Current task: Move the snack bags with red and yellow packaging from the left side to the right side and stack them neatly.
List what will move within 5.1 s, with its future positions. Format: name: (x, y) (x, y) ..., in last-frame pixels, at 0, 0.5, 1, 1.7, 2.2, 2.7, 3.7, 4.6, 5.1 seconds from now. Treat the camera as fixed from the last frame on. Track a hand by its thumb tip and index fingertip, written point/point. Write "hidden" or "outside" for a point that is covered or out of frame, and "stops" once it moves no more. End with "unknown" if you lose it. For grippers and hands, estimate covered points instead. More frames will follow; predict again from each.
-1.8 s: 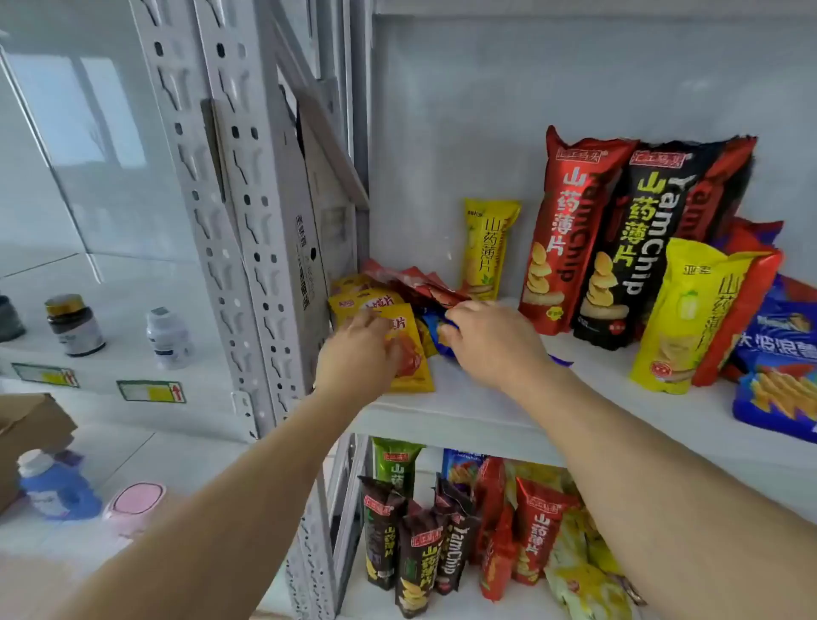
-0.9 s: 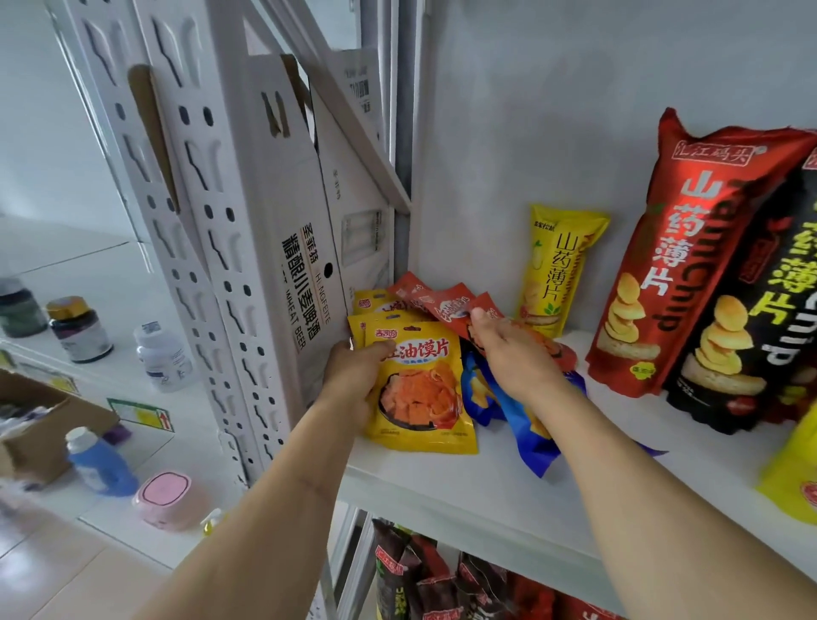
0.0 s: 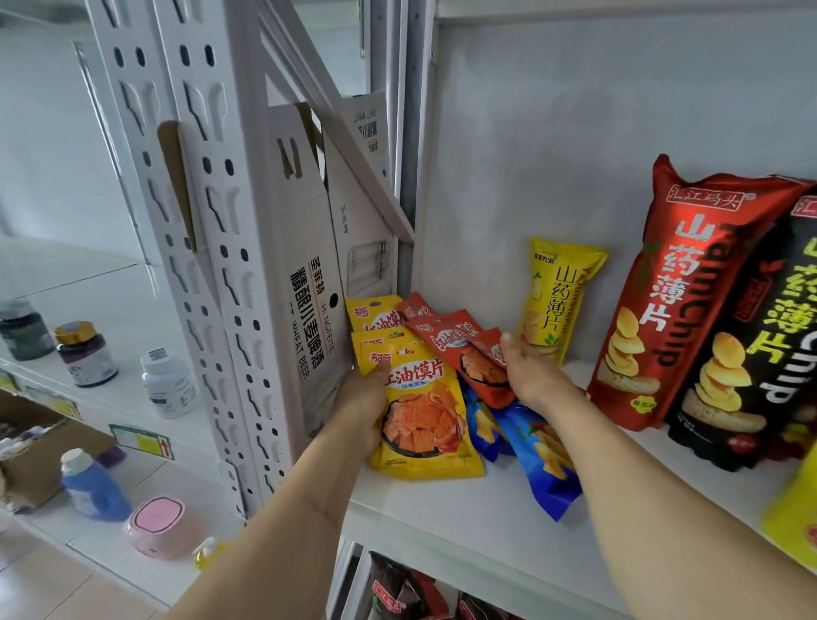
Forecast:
stack of red and yellow snack bags: (424, 403) (431, 395) (434, 396) (435, 385) (433, 383) (425, 383) (438, 370) (420, 383) (423, 371)
left hand: (388, 359)/(396, 363) (388, 359)/(395, 358) (395, 358)/(404, 361) (404, 327)/(425, 347) (412, 360)/(410, 356) (403, 361)/(406, 362) (392, 320)/(413, 340) (390, 364)/(395, 356) (388, 352)/(396, 342)
right hand: (505, 329)/(510, 340) (506, 360)/(508, 365) (483, 355)/(533, 367) (429, 336)/(452, 360) (489, 313)/(482, 347) (485, 327)/(487, 349) (450, 332)/(466, 336) (445, 327)/(474, 330) (487, 260)/(492, 270)

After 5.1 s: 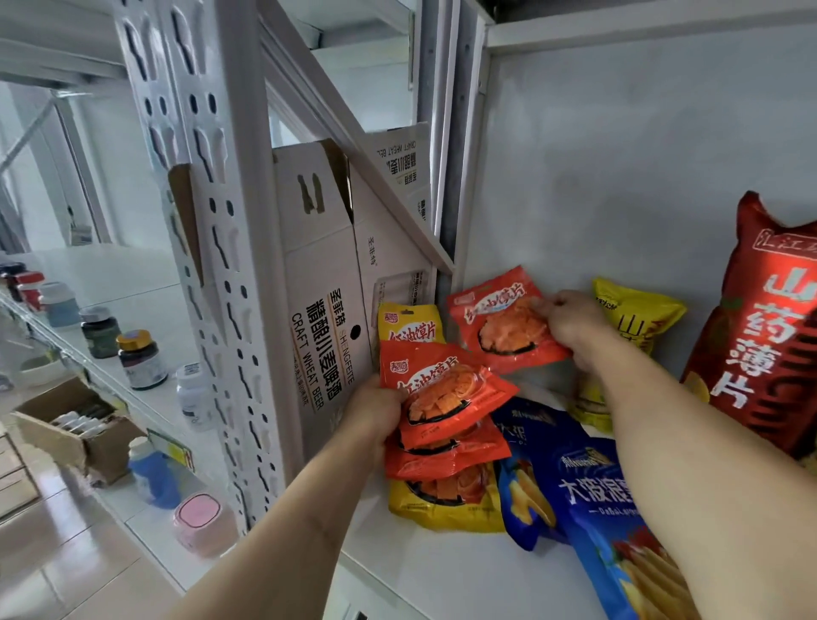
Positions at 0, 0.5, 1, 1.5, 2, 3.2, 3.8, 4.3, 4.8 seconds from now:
stack of red and yellow snack bags: (443, 415) (436, 427) (458, 432) (453, 452) (450, 480) hidden hidden hidden hidden
left hand: (408, 390)/(417, 380) (406, 389)/(414, 384) (400, 368)/(409, 378) (422, 368)/(428, 384) (417, 362)/(430, 387) unknown
right hand: (528, 299)/(531, 310) (549, 279)/(549, 297) (502, 367)/(519, 383) (463, 377)/(474, 392) (464, 385)/(473, 400) unknown

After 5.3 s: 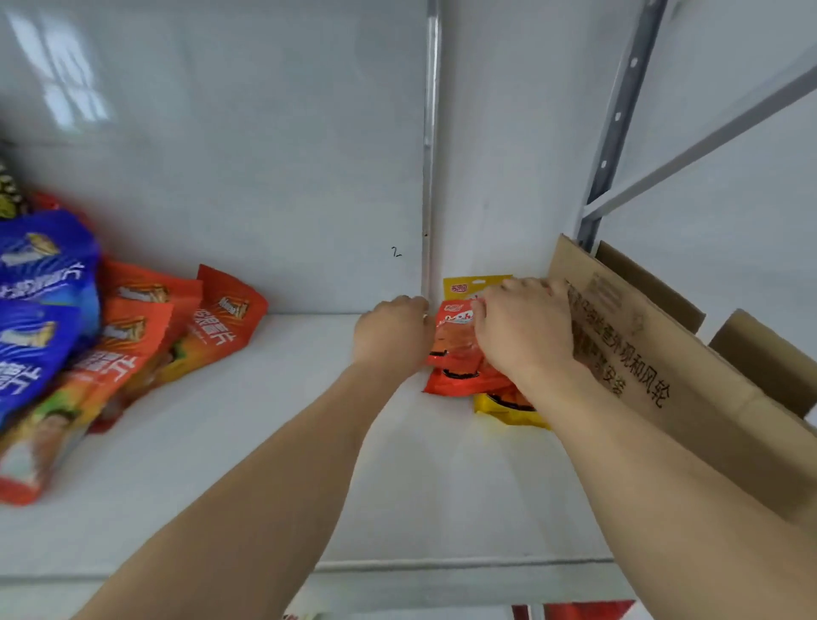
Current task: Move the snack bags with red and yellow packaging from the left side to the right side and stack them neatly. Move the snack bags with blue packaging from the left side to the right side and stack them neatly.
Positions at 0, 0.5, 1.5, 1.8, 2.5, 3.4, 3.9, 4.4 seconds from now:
left hand: (422, 311)/(420, 309) (159, 422)/(160, 421) outside outside outside outside outside outside
right hand: (481, 301)/(492, 307) (222, 419)/(228, 422) outside outside outside outside outside outside

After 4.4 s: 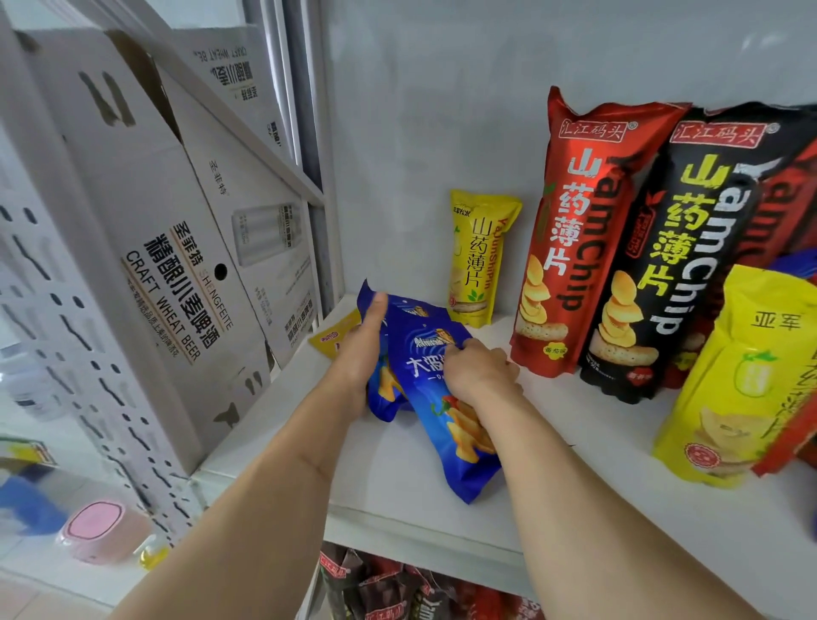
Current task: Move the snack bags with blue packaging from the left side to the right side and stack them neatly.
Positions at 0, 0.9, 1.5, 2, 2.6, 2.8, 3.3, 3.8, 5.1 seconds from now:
bunch of blue chip bags: (428, 377) (623, 583) outside outside outside outside outside outside outside
left hand: (393, 290)/(407, 324) (565, 463)/(560, 457) outside outside outside outside outside outside outside
right hand: (456, 344)/(469, 346) (696, 451)/(684, 476) outside outside outside outside outside outside outside

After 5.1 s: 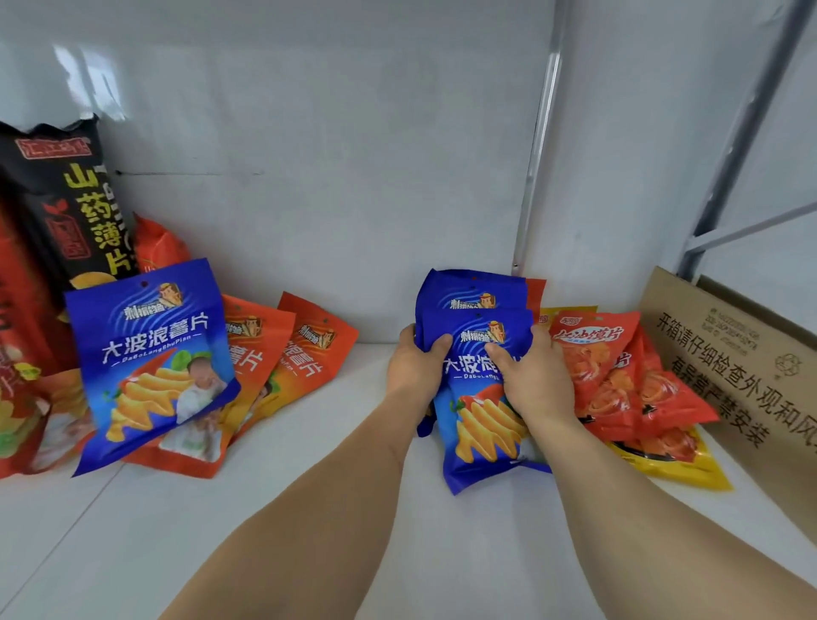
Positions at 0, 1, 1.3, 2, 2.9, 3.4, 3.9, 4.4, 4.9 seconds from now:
bunch of blue chip bags: (479, 381) (367, 314) stops
bunch of one blue and several orange chip bags: (156, 364) (139, 348) (179, 360) (205, 369) (306, 342) (473, 362) (443, 362) (430, 389) (423, 446)
left hand: (448, 329)/(424, 328) (164, 320)/(152, 299) (157, 359)/(93, 362) (174, 369)/(136, 348) (285, 339)/(281, 345) (464, 349)/(426, 356) (433, 355)/(393, 348) (403, 391)/(380, 373) (372, 409)/(337, 377)
right hand: (489, 340)/(533, 326) (260, 329)/(291, 331) (262, 344)/(306, 368) (213, 340)/(233, 372) (312, 324)/(332, 334) (482, 338)/(496, 356) (457, 328)/(473, 343) (450, 341)/(476, 338) (458, 371)/(506, 375)

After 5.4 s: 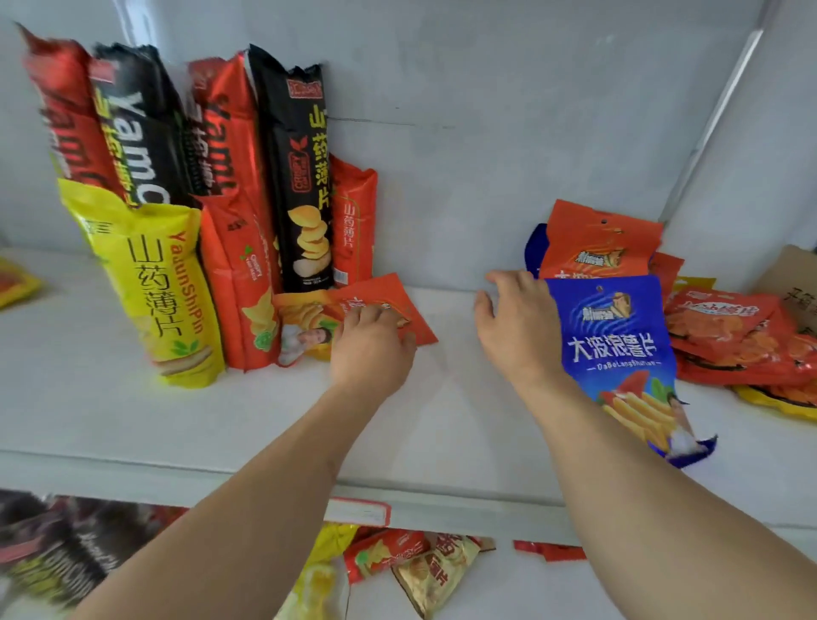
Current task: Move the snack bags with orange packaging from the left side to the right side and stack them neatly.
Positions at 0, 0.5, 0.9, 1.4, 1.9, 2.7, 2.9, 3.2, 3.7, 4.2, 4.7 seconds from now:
orange chip bag: (351, 317) (354, 318) (352, 315) (368, 295) (508, 267) (592, 254) (589, 275) (584, 304) (533, 318) (519, 347) (529, 345)
left hand: (406, 329)/(391, 312) (314, 317)/(309, 318) (282, 324)/(279, 335) (288, 313)/(289, 318) (434, 290)/(432, 290) (585, 287)/(568, 287) (577, 305)/(566, 310) (561, 319)/(550, 323) (487, 335)/(478, 340) (473, 339)/(462, 347) (352, 391)/(339, 400)
right hand: (483, 291)/(490, 282) (356, 326)/(349, 339) (323, 331)/(308, 346) (356, 303)/(355, 303) (542, 275)/(543, 284) (642, 239)/(642, 242) (637, 251)/(635, 255) (620, 271)/(614, 271) (564, 264)/(558, 271) (538, 301)/(533, 306) (434, 372)/(439, 370)

